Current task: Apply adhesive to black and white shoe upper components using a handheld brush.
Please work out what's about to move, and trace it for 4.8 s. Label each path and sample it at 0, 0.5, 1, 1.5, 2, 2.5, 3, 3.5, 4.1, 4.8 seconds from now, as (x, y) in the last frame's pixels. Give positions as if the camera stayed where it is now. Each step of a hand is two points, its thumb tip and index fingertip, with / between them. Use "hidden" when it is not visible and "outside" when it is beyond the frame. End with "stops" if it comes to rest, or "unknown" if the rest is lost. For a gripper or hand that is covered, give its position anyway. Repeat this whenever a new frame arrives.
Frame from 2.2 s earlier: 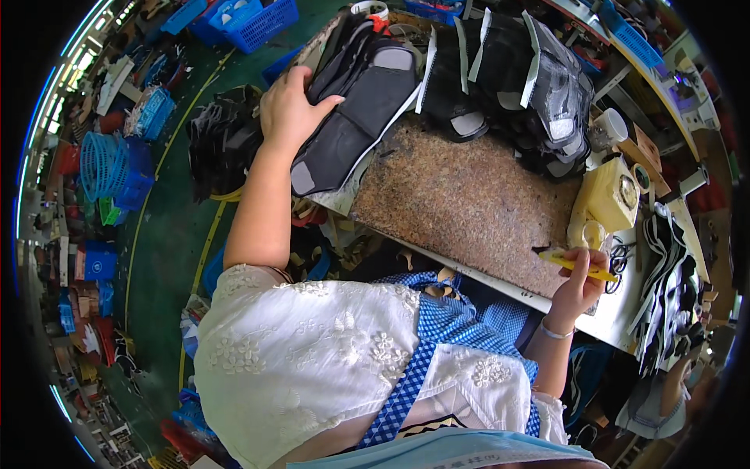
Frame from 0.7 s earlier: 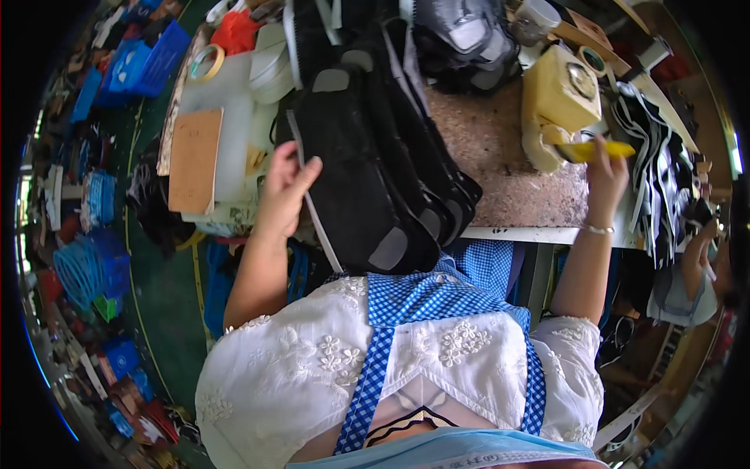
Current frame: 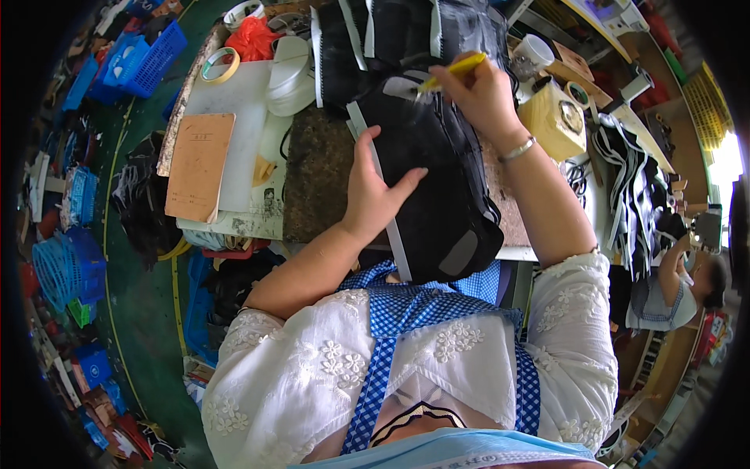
yellow-handled glue brush: (452, 72) (441, 62) (464, 118) (484, 161) (521, 165) (482, 179) (530, 214) (568, 181) (495, 248) (496, 162)
black shoe upper with white edge: (422, 182) (423, 179) (423, 180) (427, 174) (425, 175) (423, 173) (424, 180) (427, 180) (425, 181) (364, 132)
left hand: (421, 173)/(379, 130) (421, 176)/(384, 131) (400, 196)/(385, 133) (396, 192)/(391, 128) (391, 187)/(387, 126) (392, 183)/(390, 126) (388, 188)/(389, 130) (390, 186)/(393, 128) (392, 184)/(398, 125) (307, 141)/(313, 83)
right hand: (428, 80)/(453, 80) (426, 65)/(445, 74) (450, 105)/(457, 111) (475, 176)/(477, 159) (478, 171)/(492, 157) (461, 184)/(484, 180) (524, 205)/(536, 202) (554, 173)/(554, 172) (475, 241)/(495, 241) (492, 169)/(488, 157)

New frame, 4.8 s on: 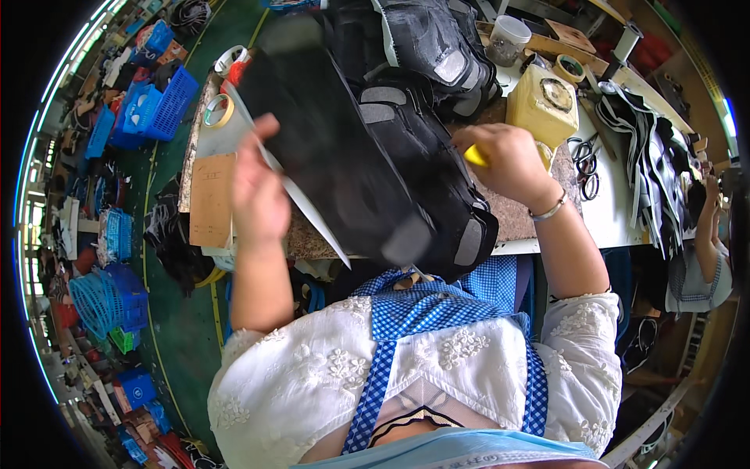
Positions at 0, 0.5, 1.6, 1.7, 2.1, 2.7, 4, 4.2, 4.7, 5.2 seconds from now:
yellow-handled glue brush: (475, 155) (574, 164) (413, 93) (401, 65) (398, 85) (422, 114) (476, 143) (492, 171) (570, 164) (498, 199)
black shoe upper with white edge: (328, 152) (356, 48) stops
black shoe upper with white edge: (431, 182) (431, 182) (394, 177) (393, 176) (395, 180) (397, 183) (404, 182) (404, 180) (405, 187) (410, 182)
left hand: (282, 170)/(274, 120) (313, 68)/(301, 49) (386, 182)/(378, 160) (386, 182)/(378, 160) (386, 183)/(378, 160) (378, 175)/(375, 156) (362, 163)/(369, 164) (360, 166)/(368, 161) (410, 232)/(406, 220) (407, 226)/(400, 214)
right hand: (472, 163)/(464, 151) (571, 147)/(576, 155) (390, 88)/(419, 82) (378, 78)/(406, 76) (383, 98)/(402, 99) (412, 123)/(421, 117) (457, 152)/(476, 154) (485, 156)/(501, 159) (565, 143)/(564, 158) (486, 202)/(501, 192)

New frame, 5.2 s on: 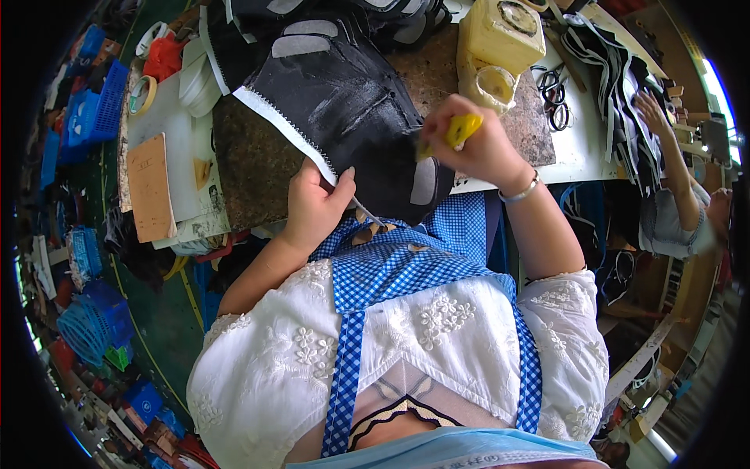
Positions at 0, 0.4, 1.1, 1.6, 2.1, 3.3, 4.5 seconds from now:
yellow-handled glue brush: (455, 131) (452, 182) (473, 92) (441, 111) (543, 88) outside (361, 53)
black shoe upper with white edge: (346, 123) (345, 127) (334, 126) (202, 114) outside stops
left hand: (351, 173)/(342, 162) (348, 174)/(345, 160) (311, 164)/(344, 152) (147, 156)/(154, 86) (205, 18)/(190, 12) (311, 114)/(297, 90) (302, 110)/(291, 101)
right hand: (441, 136)/(458, 123) (433, 178)/(445, 178) (428, 96)/(440, 87) (412, 118)/(430, 105) (536, 75)/(542, 79) (319, 6)/(348, 9) (340, 63)/(354, 48)

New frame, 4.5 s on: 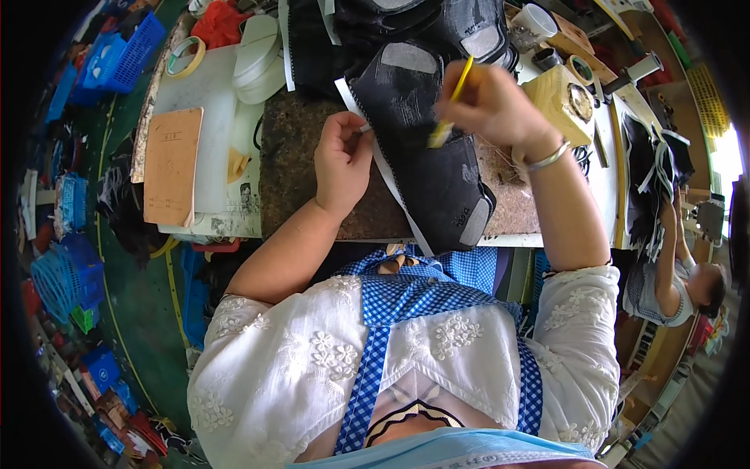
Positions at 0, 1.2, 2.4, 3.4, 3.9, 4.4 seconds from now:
yellow-handled glue brush: (452, 101) (564, 149) (500, 188) (480, 164) (588, 183) (581, 168)
black shoe upper with white edge: (420, 147) (418, 146) (413, 147) (296, 114) outside outside
left hand: (368, 133)/(360, 121) (364, 127)/(345, 111) (399, 173)/(383, 142) (247, 185)/(232, 111) outside (411, 134)/(367, 97)
right hand: (432, 104)/(446, 93) (562, 144)/(563, 152) (491, 188)/(499, 190) (479, 169)/(470, 157) (596, 173)/(591, 175) (585, 154)/(578, 165)

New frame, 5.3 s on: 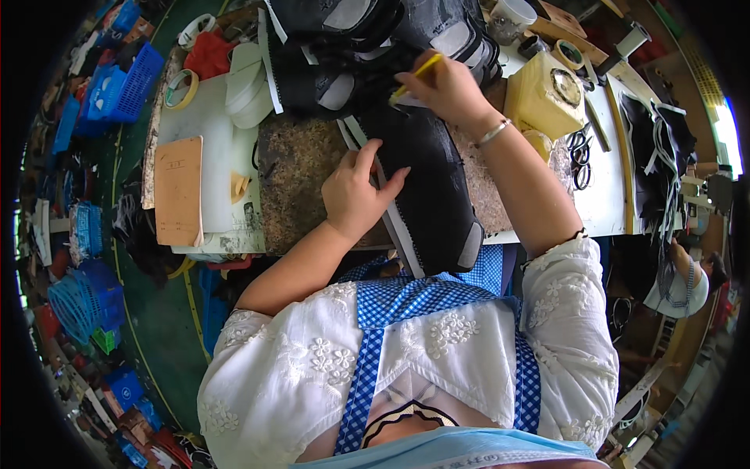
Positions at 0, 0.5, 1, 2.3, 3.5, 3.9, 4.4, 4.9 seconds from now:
yellow-handled glue brush: (415, 77) (414, 78) (483, 120) (472, 125) (564, 154) (512, 195) (511, 223) (488, 225)
left hand: (401, 171)/(379, 144) (403, 173)/(366, 144) (399, 173)/(364, 144) (377, 157)/(381, 170) (378, 162)/(377, 175) (421, 226)/(392, 190) (418, 224)/(395, 200) (411, 220)/(416, 215)
right hand: (410, 78)/(431, 76) (410, 70)/(420, 79) (477, 116)/(479, 122) (449, 141)/(452, 122) (556, 155)/(563, 159) (509, 192)/(512, 184) (486, 218)/(499, 216) (475, 212)/(486, 213)

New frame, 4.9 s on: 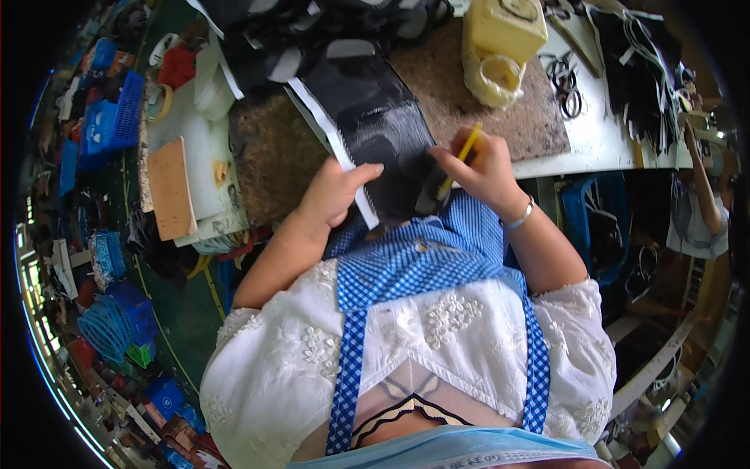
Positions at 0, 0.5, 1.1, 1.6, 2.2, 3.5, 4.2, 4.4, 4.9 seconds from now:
yellow-handled glue brush: (459, 161) (454, 124) (522, 64) (485, 59) (383, 29) (548, 70) (462, 112) (429, 103) (468, 101)
black shoe upper with white edge: (375, 129) (250, 55) outside hidden hidden hidden hidden hidden hidden
black shoe upper with white edge: hidden (400, 175) (400, 175) (400, 127) (397, 127) (395, 127) (401, 125) (402, 128) (398, 122)
left hand: (375, 168)/(381, 163) (229, 112)/(195, 39) (288, 58)/(268, 60) (363, 113)/(326, 81) (367, 125)/(343, 96) (366, 123)/(338, 100) (373, 112)/(358, 106) (370, 107)/(361, 99) (367, 111)/(363, 99)
right hand: (439, 147)/(456, 148) (444, 131)/(446, 125) (518, 61)/(528, 69) (479, 54)/(483, 56) (364, 34)/(388, 47) (534, 49)/(535, 63) (445, 102)/(453, 102) (422, 103)/(427, 93) (450, 112)/(454, 97)

